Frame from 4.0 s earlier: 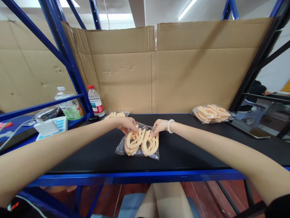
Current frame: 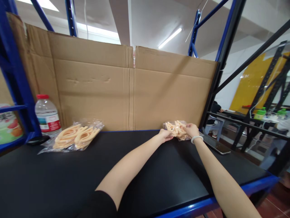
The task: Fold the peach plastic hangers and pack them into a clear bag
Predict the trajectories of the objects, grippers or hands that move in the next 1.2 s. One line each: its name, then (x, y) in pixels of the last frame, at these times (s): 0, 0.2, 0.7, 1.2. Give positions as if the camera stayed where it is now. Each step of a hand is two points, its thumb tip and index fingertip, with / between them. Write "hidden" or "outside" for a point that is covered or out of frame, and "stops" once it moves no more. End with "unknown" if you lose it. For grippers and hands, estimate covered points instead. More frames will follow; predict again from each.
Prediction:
clear bag of peach plastic hangers: (176, 128) (159, 129) (125, 142) (131, 156)
right hand: (183, 125)/(184, 124) (166, 128)/(168, 125) (128, 153)/(129, 143) (139, 151)/(138, 143)

